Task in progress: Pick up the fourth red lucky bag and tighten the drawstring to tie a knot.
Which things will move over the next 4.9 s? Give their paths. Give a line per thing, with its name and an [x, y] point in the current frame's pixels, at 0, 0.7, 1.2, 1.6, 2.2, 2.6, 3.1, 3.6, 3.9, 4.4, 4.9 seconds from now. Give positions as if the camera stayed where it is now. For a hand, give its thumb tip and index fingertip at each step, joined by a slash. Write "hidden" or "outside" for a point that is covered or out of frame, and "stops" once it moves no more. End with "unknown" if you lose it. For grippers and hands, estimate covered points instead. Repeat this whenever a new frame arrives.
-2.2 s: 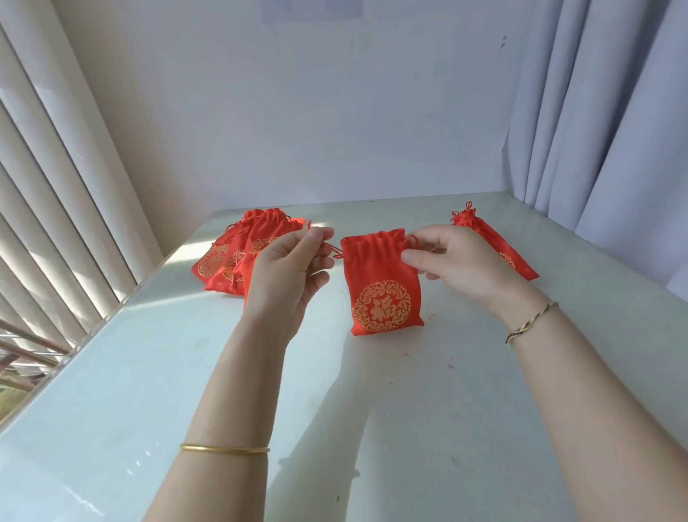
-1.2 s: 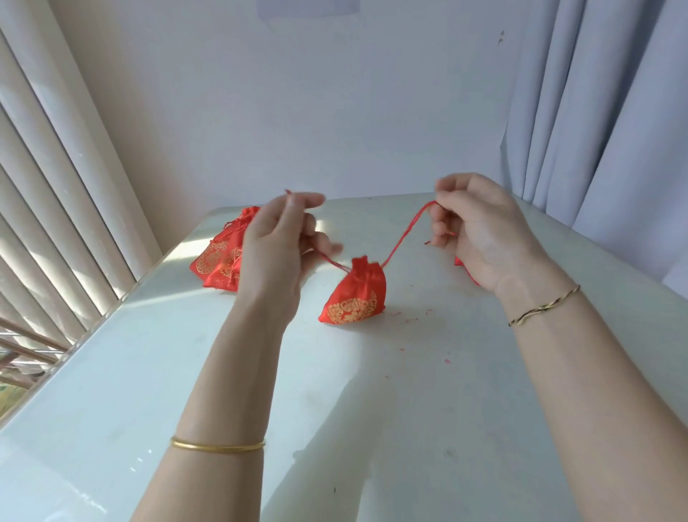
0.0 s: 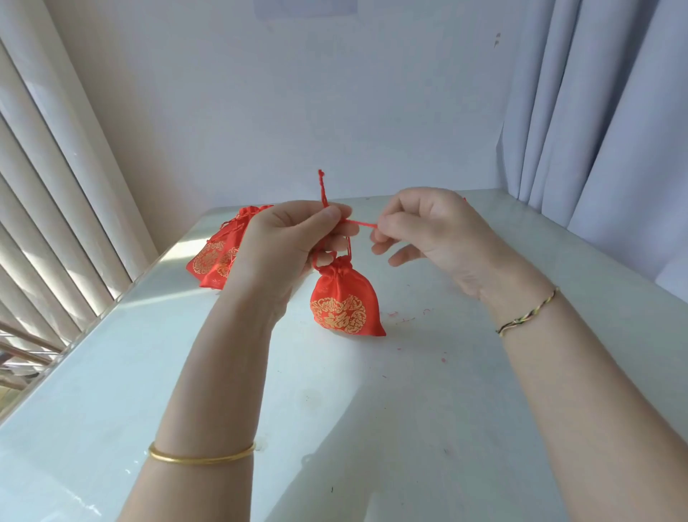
red drawstring bag with gold emblem: [345, 301] [351, 321] [356, 273] [338, 317] [339, 320] [338, 321] [351, 305] [356, 307] [352, 297] [359, 298] [494, 262]
left hand: [336, 213]/[352, 214] [348, 221]/[367, 205] [273, 220]/[284, 234] [332, 210]/[339, 234] [337, 223]/[349, 232] [330, 228]/[343, 232] [308, 229]/[326, 212] [363, 239]/[363, 230] [338, 232]/[335, 236] [334, 237]/[337, 244] [468, 250]/[449, 241]
right hand: [377, 224]/[376, 237] [343, 235]/[337, 250] [417, 230]/[415, 243] [397, 200]/[394, 219] [366, 239]/[359, 227] [343, 251]/[341, 241] [362, 240]/[367, 245] [359, 240]/[369, 246] [381, 243]/[377, 229] [385, 255]/[397, 261] [521, 276]/[514, 283]

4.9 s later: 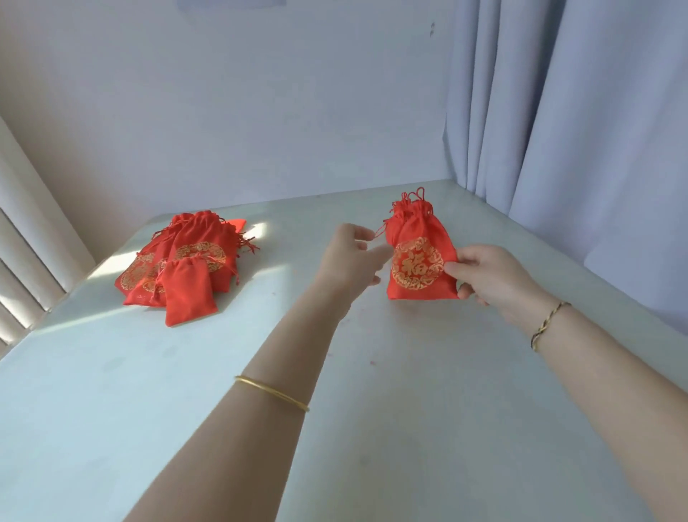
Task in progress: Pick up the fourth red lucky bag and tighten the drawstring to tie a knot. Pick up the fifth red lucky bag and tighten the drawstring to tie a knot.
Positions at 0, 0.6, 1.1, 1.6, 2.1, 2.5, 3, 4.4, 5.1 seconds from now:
red drawstring bag with gold emblem: [420, 256] [425, 233] [399, 242] stops
small plain red drawstring bag: [188, 291] [188, 291] [188, 291] [191, 281] [298, 291] [295, 293] [296, 293] [287, 320] [277, 307]
left hand: [389, 247]/[374, 238] [404, 267]/[407, 248] [266, 271]/[266, 248] [193, 290]/[150, 290] [289, 300]/[292, 287] [259, 253]/[274, 252] [241, 241]/[258, 245] [300, 272]/[306, 286] [264, 251]/[282, 253]
right hand: [447, 268]/[443, 275] [427, 259]/[440, 245] [357, 255]/[355, 240] [275, 300]/[272, 288] [302, 255]/[291, 276] [307, 241]/[294, 248] [326, 227]/[310, 240] [266, 200]/[257, 221] [291, 248]/[294, 254]

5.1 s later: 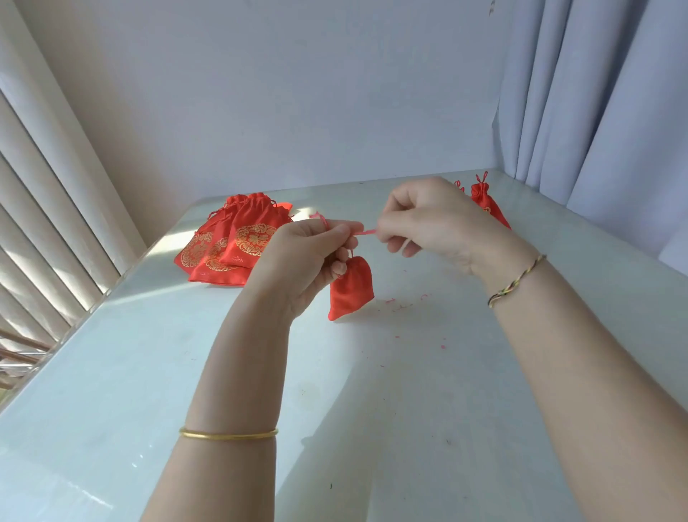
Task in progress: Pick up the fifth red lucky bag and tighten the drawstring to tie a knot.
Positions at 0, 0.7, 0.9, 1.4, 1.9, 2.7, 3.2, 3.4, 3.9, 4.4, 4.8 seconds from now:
small plain red drawstring bag: [351, 287] [363, 305] [360, 299] [361, 292] [354, 263] [384, 303] [355, 293] [348, 294] [346, 289] [338, 289] [346, 281]
left hand: [345, 231]/[364, 233] [347, 245]/[365, 206] [345, 240]/[356, 208] [318, 214]/[328, 259] [284, 190]/[309, 238] [359, 236]/[371, 254] [337, 232]/[348, 238] [330, 236]/[342, 244] [319, 245]/[309, 213] [352, 246]/[350, 236] [346, 252]/[341, 245]
right hand: [376, 227]/[379, 233] [358, 250]/[343, 254] [352, 249]/[345, 255] [396, 207]/[403, 232] [417, 235]/[425, 248] [376, 241]/[356, 235] [336, 258]/[351, 241] [337, 250]/[341, 244] [341, 245]/[338, 253] [340, 246]/[350, 251] [344, 250]/[346, 253]

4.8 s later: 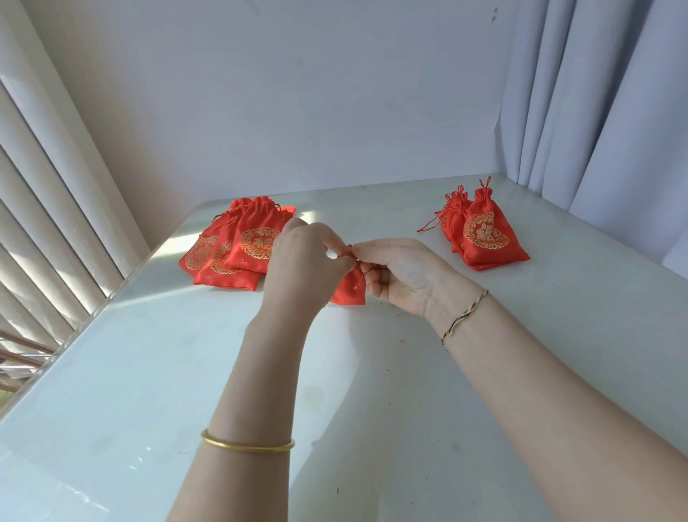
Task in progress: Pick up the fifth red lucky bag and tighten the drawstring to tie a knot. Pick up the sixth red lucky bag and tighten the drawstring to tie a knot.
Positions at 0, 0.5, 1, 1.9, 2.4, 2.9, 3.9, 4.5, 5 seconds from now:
small plain red drawstring bag: [350, 284] [358, 282] [390, 290] [505, 251] [509, 246] stops
red drawstring bag with gold emblem: [255, 238] [255, 238] [255, 238] [255, 238] [255, 238] [261, 229] [357, 335] [352, 287] [356, 284]
left hand: [352, 256]/[347, 248] [341, 246]/[338, 255] [359, 260]/[353, 268] [444, 243]/[447, 245] [329, 263]/[328, 248] [260, 260]/[272, 245] [318, 305]/[309, 315] [312, 249]/[311, 226] [272, 241]/[278, 242]
right hand: [349, 253]/[351, 256] [380, 242]/[381, 241] [383, 250]/[383, 250] [511, 261]/[532, 271] [449, 258]/[458, 247] [353, 273]/[354, 267] [368, 280]/[363, 266] [390, 223]/[378, 228] [421, 222]/[410, 216]

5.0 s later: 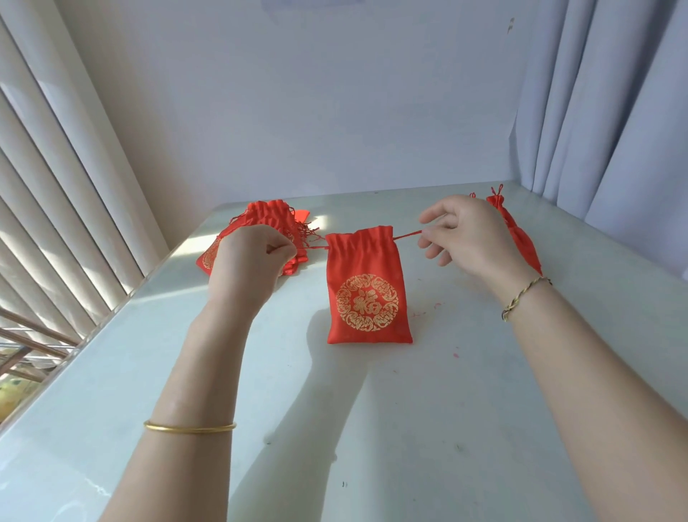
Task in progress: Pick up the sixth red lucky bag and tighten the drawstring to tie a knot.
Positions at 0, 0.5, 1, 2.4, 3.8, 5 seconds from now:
red drawstring bag with gold emblem: [367, 287] [357, 260] [352, 299] [359, 312] [369, 321] [355, 316]
left hand: [287, 243]/[293, 245] [263, 198]/[275, 204] [382, 227]/[380, 237] [355, 222]/[380, 193] [369, 237]/[369, 240] [330, 223]/[337, 228]
right hand: [432, 228]/[421, 222] [462, 197]/[457, 189] [382, 156]/[375, 155] [360, 239]/[354, 247] [387, 176]/[384, 202] [345, 238]/[343, 242]

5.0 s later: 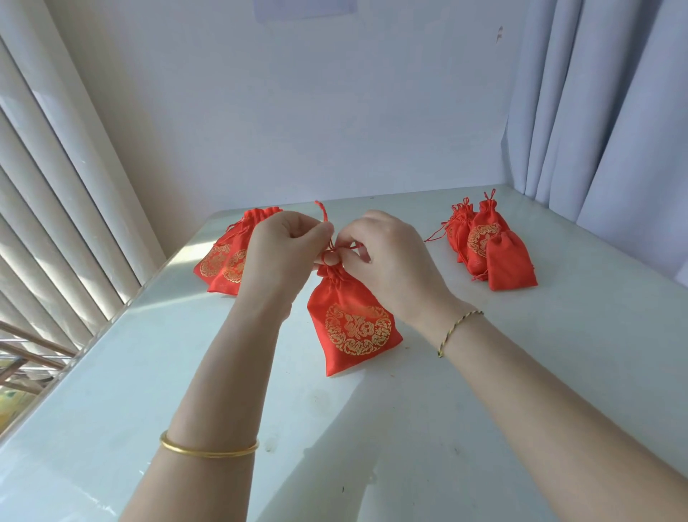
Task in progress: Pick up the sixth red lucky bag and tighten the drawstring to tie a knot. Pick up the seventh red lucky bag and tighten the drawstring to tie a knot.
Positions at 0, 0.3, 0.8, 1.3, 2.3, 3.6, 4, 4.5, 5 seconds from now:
red drawstring bag with gold emblem: [353, 321] [353, 308] [354, 314] [360, 311] [469, 294] [508, 252] stops
red drawstring bag with gold emblem: [233, 266] [233, 266] [233, 266] [233, 266] [233, 266] [245, 261] [267, 271] [343, 327] [352, 301]
left hand: [326, 230]/[333, 235] [308, 230]/[323, 209] [354, 239]/[360, 230] [351, 242]/[350, 244] [466, 233]/[469, 239] [291, 287]/[290, 271] [289, 301]/[294, 296] [302, 298]/[290, 277] [335, 258]/[344, 243]
right hand: [341, 245]/[339, 248] [355, 246]/[358, 251] [357, 243]/[362, 250] [358, 246]/[365, 243] [464, 302]/[481, 317] [378, 279]/[383, 268] [345, 282]/[350, 282] [379, 295]/[378, 280] [371, 261]/[365, 254]

